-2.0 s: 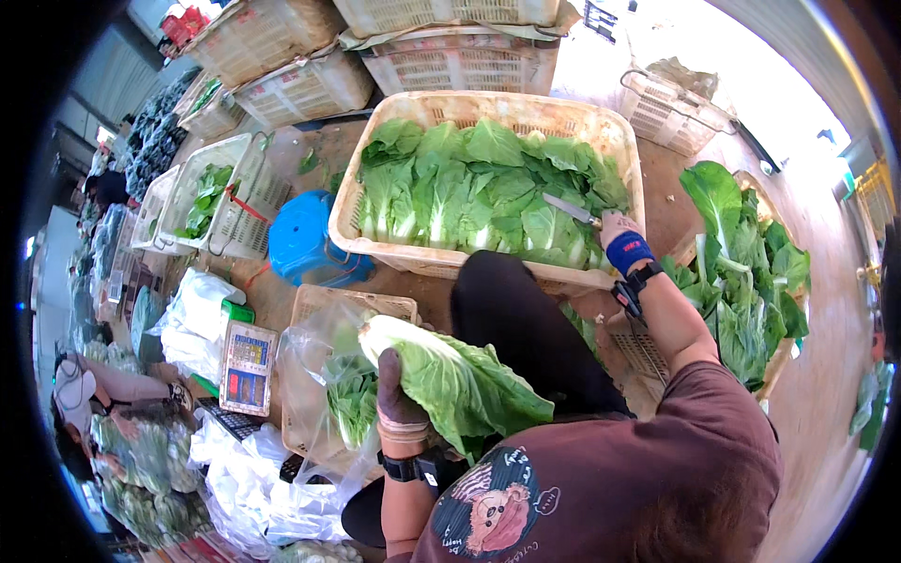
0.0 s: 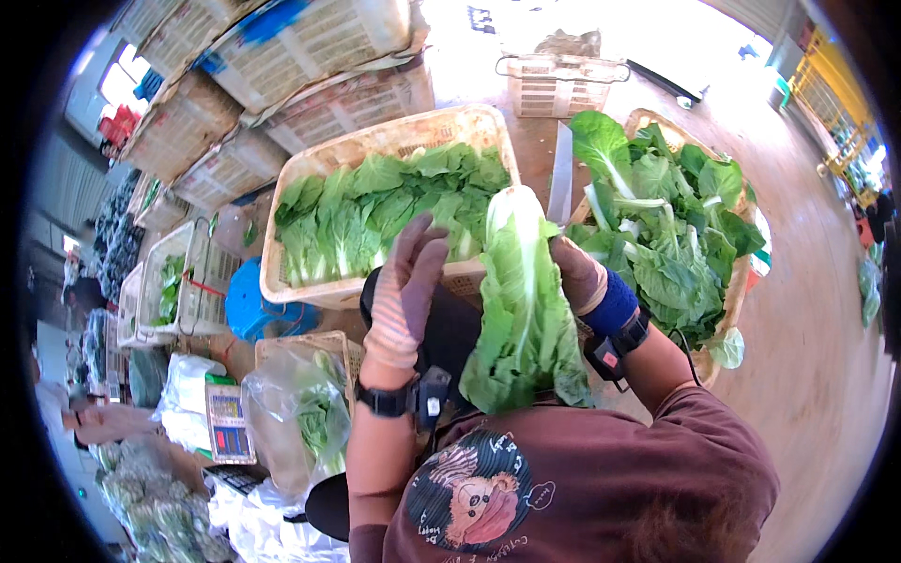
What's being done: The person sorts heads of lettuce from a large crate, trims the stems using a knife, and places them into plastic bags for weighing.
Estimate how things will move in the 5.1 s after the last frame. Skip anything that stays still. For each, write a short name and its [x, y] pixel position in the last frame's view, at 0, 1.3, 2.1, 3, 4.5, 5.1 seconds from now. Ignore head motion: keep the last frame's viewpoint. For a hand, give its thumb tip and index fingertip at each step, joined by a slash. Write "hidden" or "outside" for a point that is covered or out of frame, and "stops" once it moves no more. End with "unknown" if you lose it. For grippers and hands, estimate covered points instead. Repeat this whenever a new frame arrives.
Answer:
knife with wooden handle: [560, 197] [585, 190] hidden hidden hidden hidden
head of lettuce: [522, 303] [384, 365] [354, 431] [345, 426] [317, 439] [341, 446]
slender head of lettuce: hidden hidden hidden [378, 176] [312, 397] [346, 412]
left hand: [438, 250]/[443, 226] [313, 362]/[352, 309] [296, 445]/[302, 418] [301, 436]/[313, 418] [303, 460]/[300, 404] [329, 464]/[338, 407]
right hand: [546, 249]/[502, 233] [601, 202]/[604, 200] [418, 202]/[416, 181] [364, 150]/[374, 143] [273, 370]/[262, 374] [314, 388]/[303, 401]

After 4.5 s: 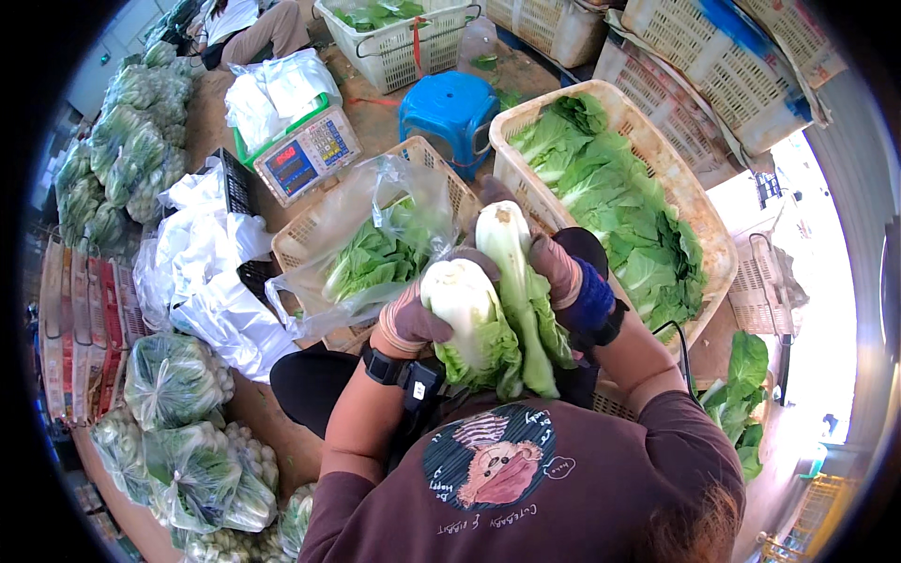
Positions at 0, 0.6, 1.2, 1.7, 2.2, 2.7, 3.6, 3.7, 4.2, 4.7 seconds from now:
head of lettuce: [470, 324] [462, 343] [473, 344] [456, 330] [422, 312] [412, 300] [376, 313] [377, 316] [369, 306] [366, 268]
slender head of lettuce: [524, 296] [521, 341] [524, 351] [502, 324] [427, 294] [345, 283] [330, 299] [331, 301] [340, 282] [350, 262]
loose lettuce leaf: hidden hidden hidden [530, 349] [848, 401] hidden hidden hidden hidden hidden
left hand: [443, 330]/[479, 270] [441, 349]/[492, 308] [450, 335]/[505, 305] [429, 307]/[473, 272] [341, 289]/[388, 239] [427, 321]/[353, 244] [249, 306]/[274, 281] [243, 306]/[269, 279] [235, 288]/[274, 259] [262, 287]/[269, 286]
right hand: [539, 239]/[483, 203] [528, 289]/[509, 285] [767, 313]/[759, 243] [507, 318]/[496, 290] [766, 307]/[751, 235] [411, 330]/[396, 257] [370, 310]/[342, 311] [380, 316]/[348, 311] [377, 309]/[349, 300] [459, 229]/[453, 214]

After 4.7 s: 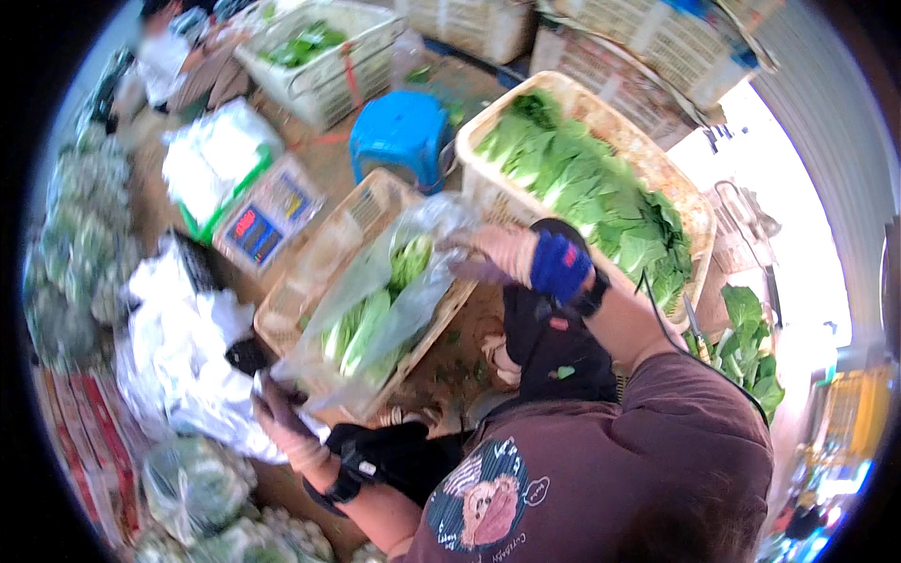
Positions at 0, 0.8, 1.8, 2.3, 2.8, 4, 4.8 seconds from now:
knife with wooden handle: hidden hidden hidden [747, 324] [706, 325] [702, 333] hidden
head of lettuce: hidden [528, 128] [580, 107] [662, 309] [656, 337] [638, 335] [557, 319]
clear plastic bag: [377, 303] [396, 277] [386, 285] stops
left hand: [264, 382]/[269, 377] [414, 329]/[401, 314] [463, 268]/[448, 249] [672, 286]/[650, 262] [658, 312]/[656, 285] [632, 290]/[631, 276] [534, 278]/[530, 270]
right hand: [459, 265]/[447, 250] [563, 104]/[568, 116] [586, 121]/[616, 96] [699, 303]/[706, 261] [702, 349]/[697, 347] [697, 360]/[703, 355] [675, 193]/[675, 208]

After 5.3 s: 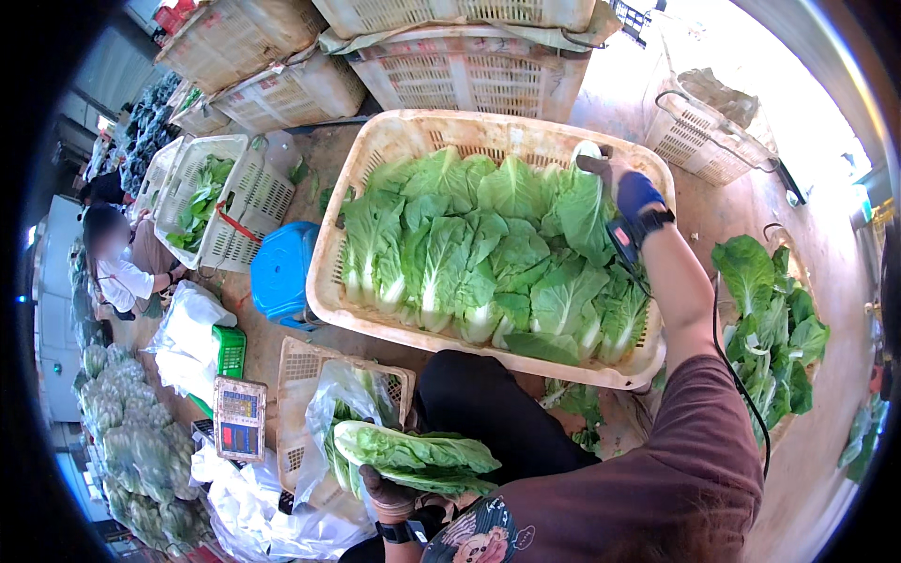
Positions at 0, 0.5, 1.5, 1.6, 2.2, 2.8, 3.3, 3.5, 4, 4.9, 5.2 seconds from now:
head of lettuce: [412, 455] [507, 469] [365, 479] [367, 478] [331, 492] [435, 474] [430, 482] [439, 475] [421, 484] [413, 464] [376, 498]
head of lettuce: [584, 205] [477, 378] [364, 418] [364, 418] [258, 490] [385, 449] [376, 459] [386, 453] [366, 461] [362, 461] [329, 477]
large head of lettuce: hidden [650, 286] [644, 203] [645, 201] [471, 391] [496, 428] [492, 441] [495, 439] [488, 438] [435, 436] [385, 483]
loose lettuce leaf: hidden hidden hidden hidden hidden hidden [429, 408] [431, 324] hidden hidden hidden
left hand: [360, 473]/[379, 431] [498, 481]/[483, 405] [337, 499]/[317, 442] [338, 499]/[316, 442] [368, 486]/[273, 498] [448, 477]/[398, 445] [450, 483]/[394, 453] [453, 478]/[406, 447] [439, 484]/[378, 451] [469, 470]/[365, 450] [393, 488]/[336, 446]
right hand: [583, 163]/[591, 156] [509, 408]/[479, 318] [657, 177]/[646, 145] [665, 178]/[651, 141] [534, 449]/[491, 338] [532, 408]/[524, 364] [477, 387]/[477, 379] [488, 366]/[483, 364] [500, 425]/[477, 384] [440, 424]/[402, 389] [402, 505]/[371, 474]

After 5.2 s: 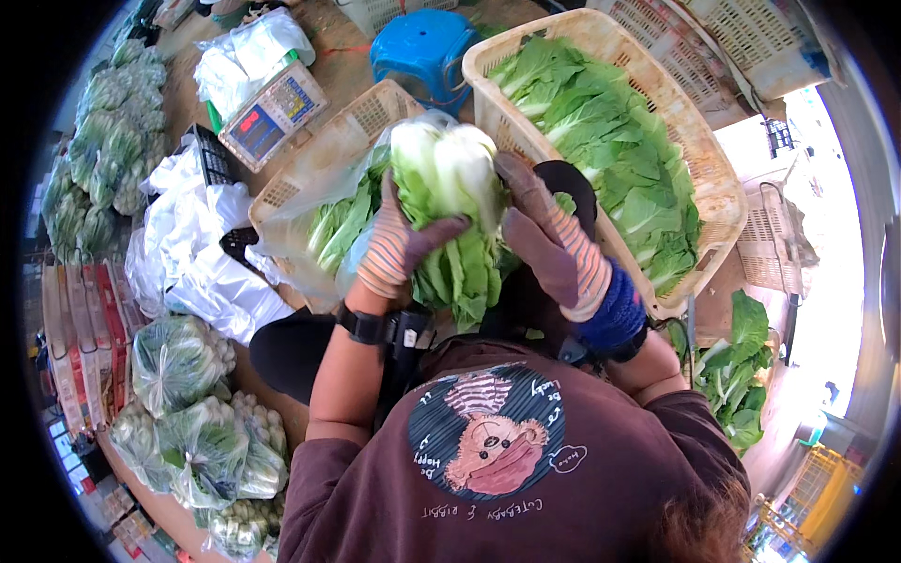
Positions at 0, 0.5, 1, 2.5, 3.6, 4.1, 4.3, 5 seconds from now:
head of lettuce: [443, 218] [353, 267] [321, 268] [328, 163] [353, 145] [338, 164] [331, 160] [357, 161]
head of lettuce: [418, 162] [385, 191] [353, 219] hidden hidden hidden hidden hidden
large head of lettuce: [476, 204] [398, 250] [335, 262] [348, 164] [343, 134] [326, 151] [320, 147] [345, 144]
clear plastic bag: [335, 218] [335, 218] [335, 218] [367, 193] [376, 193] [391, 200] [369, 190] [362, 194]
left hand: [465, 223]/[421, 158] [407, 208]/[419, 180] [400, 258]/[384, 217] [333, 173]/[335, 149] [417, 181]/[402, 145] [424, 179]/[399, 146] [437, 168]/[418, 135] [318, 226]/[296, 216]
right hand: [506, 221]/[499, 172] [447, 195]/[460, 139] [393, 277]/[402, 207] [412, 128]/[417, 133] [430, 114]/[429, 101] [457, 119]/[462, 108] [421, 115]/[417, 107] [414, 75]/[427, 92]

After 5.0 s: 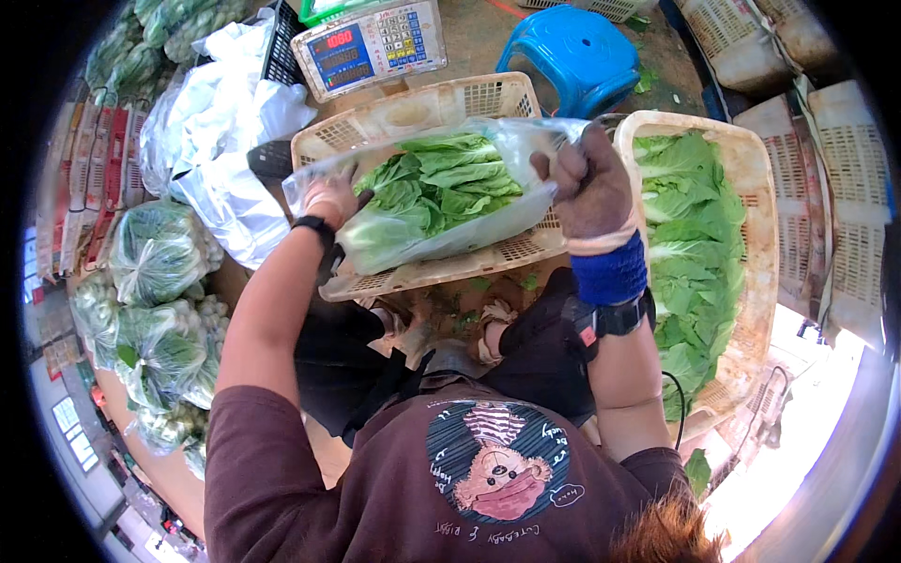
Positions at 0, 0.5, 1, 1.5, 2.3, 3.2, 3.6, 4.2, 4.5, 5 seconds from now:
head of lettuce: hidden [666, 385] [666, 385] [666, 385] [676, 355] [679, 432] [666, 433] [630, 476] [597, 476] [574, 418]
loose lettuce leaf: hidden hidden hidden hidden hidden [709, 487] [698, 495] [628, 553] hidden hidden
left hand: [370, 191]/[350, 164] [278, 289]/[272, 246] [601, 345]/[637, 326] [621, 375]/[632, 374] [628, 382]/[635, 381] [666, 468]/[721, 413] [660, 482]/[711, 422] [614, 523]/[671, 488] [582, 520]/[647, 508] [633, 350]/[659, 408]
right hand: [590, 134]/[591, 164] [549, 160]/[556, 148] [698, 373]/[709, 364] [690, 394]/[695, 381] [651, 361]/[655, 348] [683, 473]/[735, 459] [690, 480]/[716, 465] [662, 522]/[667, 526] [690, 521]/[697, 515] [693, 495]/[710, 483]

